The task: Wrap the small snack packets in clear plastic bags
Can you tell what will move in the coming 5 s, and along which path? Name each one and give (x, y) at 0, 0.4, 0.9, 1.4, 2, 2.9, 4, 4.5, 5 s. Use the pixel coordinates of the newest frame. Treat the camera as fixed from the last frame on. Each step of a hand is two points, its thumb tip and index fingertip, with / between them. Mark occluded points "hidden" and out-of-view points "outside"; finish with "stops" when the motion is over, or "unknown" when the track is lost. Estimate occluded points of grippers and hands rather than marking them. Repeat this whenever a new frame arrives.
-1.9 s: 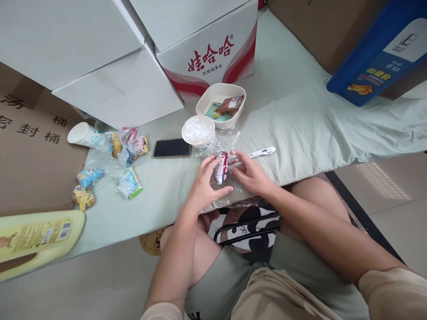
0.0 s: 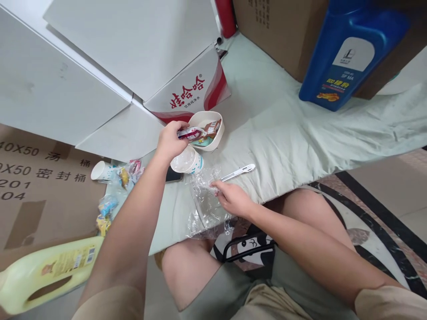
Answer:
red and white chocolate pie packet: (191, 134) (201, 140) stops
clear plastic wrap sheet: (204, 202) (205, 203) (208, 207) (209, 198) (211, 197) (215, 207) (219, 241) (209, 215) (210, 214)
left hand: (188, 142)/(189, 128) (184, 148)/(185, 138) (202, 202)/(194, 189) (182, 198)/(175, 192) (184, 200)/(185, 194) (175, 197)/(176, 205) (187, 202)/(192, 204) (175, 213)/(199, 195) (200, 209)/(207, 199)
right hand: (220, 195)/(209, 187) (219, 194)/(209, 186) (218, 198)/(209, 191) (224, 181)/(226, 168) (229, 185)/(224, 182) (239, 174)/(240, 175) (216, 220)/(216, 215) (213, 200)/(220, 201) (217, 201)/(219, 201)

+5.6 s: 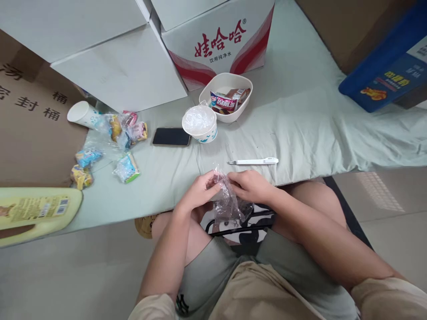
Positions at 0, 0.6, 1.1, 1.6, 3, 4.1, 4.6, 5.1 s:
clear plastic wrap sheet: (228, 197) (224, 190) (228, 189) (219, 183) (216, 184) (218, 181) (219, 180) (216, 185)
left hand: (224, 184)/(225, 181) (209, 179)/(218, 165) (230, 185)/(212, 155) (200, 179)/(203, 154) (204, 175)/(192, 167) (203, 178)/(205, 170) (206, 181)/(207, 172) (193, 174)/(197, 177)
right hand: (229, 185)/(233, 188) (231, 176)/(228, 179) (237, 168)/(234, 156) (233, 165)/(236, 171) (231, 175)/(230, 152) (234, 167)/(237, 167) (234, 165)/(238, 166) (233, 168)/(235, 170)

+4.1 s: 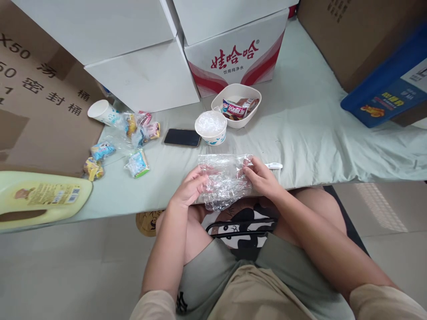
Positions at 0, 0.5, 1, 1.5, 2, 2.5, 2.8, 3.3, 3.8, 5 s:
clear plastic wrap sheet: (225, 180) (226, 180) (223, 184) (223, 183) (226, 190) (227, 184) (220, 180) (229, 184) (230, 185) hidden
left hand: (211, 176)/(213, 170) (214, 179)/(214, 171) (203, 171)/(205, 175) (210, 174)/(208, 173) (224, 182)/(222, 181) (220, 178)/(216, 173) (212, 172)/(205, 166) (207, 172)/(222, 166) (224, 176)/(221, 177) (226, 140)/(223, 136)
right hand: (242, 168)/(244, 169) (242, 166)/(245, 168) (240, 169)/(242, 171) (245, 163)/(240, 174) (240, 174)/(240, 185) (244, 167)/(242, 179) (239, 185)/(235, 171) (230, 188)/(233, 190) (236, 175)/(232, 177) (229, 174)/(229, 178)

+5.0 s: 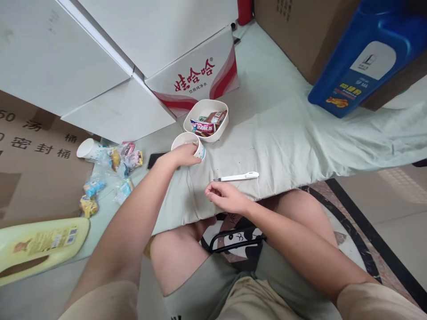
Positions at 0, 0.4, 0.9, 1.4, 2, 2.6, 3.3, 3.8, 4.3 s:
white and blue paper cup stuffed with plastic: (189, 148) (188, 149) (209, 138) (247, 121) hidden hidden hidden hidden hidden
empty white and blue paper cup: (90, 150) (90, 150) (90, 150) (90, 150) (90, 150) (90, 150) (90, 150) (90, 150) (91, 172)
left hand: (202, 159)/(201, 154) (197, 159)/(195, 154) (211, 157)/(211, 152) (227, 169)/(228, 172) (198, 180)/(201, 185) (202, 175)/(204, 179) unknown
right hand: (207, 195)/(209, 198) (207, 197)/(208, 200) (220, 181)/(220, 185) (241, 165)/(240, 166) unknown

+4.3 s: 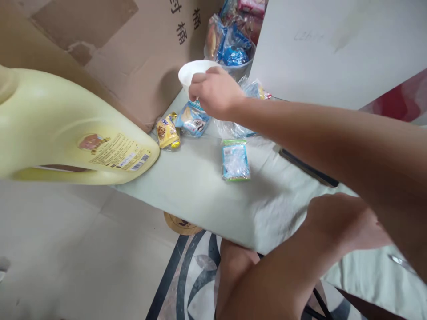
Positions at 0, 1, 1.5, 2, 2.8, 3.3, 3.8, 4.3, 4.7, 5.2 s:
empty white and blue paper cup: (199, 80) (377, 123) stops
blue snack packet in clear wrap: (193, 119) (193, 119) (201, 134) outside (415, 224) (376, 221) (376, 215) (368, 215) (376, 215) (395, 227)
white utility knife: (404, 264) (404, 264) (404, 264) (404, 264) (404, 264) (425, 244) outside outside outside outside
left hand: (383, 226)/(375, 230) (391, 245)/(381, 245) unknown
right hand: (203, 99)/(193, 105) (260, 142)/(242, 131) (211, 140)/(196, 130) outside outside (426, 246)/(401, 231) outside/(394, 228) outside/(420, 227) (426, 254)/(405, 238) (415, 257)/(409, 235)

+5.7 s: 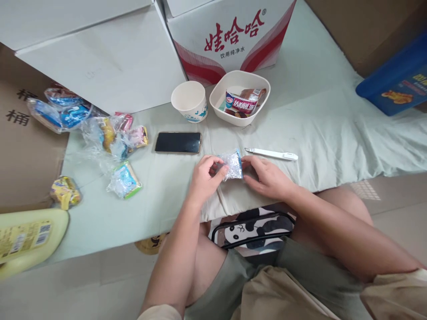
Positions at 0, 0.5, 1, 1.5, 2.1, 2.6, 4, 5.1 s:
left hand: (226, 167)/(225, 166) (227, 167)/(225, 168) (226, 168)/(225, 170) (227, 170)/(229, 169) (225, 169)/(227, 162) (232, 177)/(229, 160) (204, 154)/(202, 153) (209, 161)/(205, 156)
right hand: (245, 175)/(238, 164) (245, 177)/(238, 165) (246, 177)/(238, 165) (244, 176)/(234, 160) (249, 171)/(245, 172) (260, 166)/(252, 156) (262, 158)/(258, 157) (260, 164)/(255, 164)

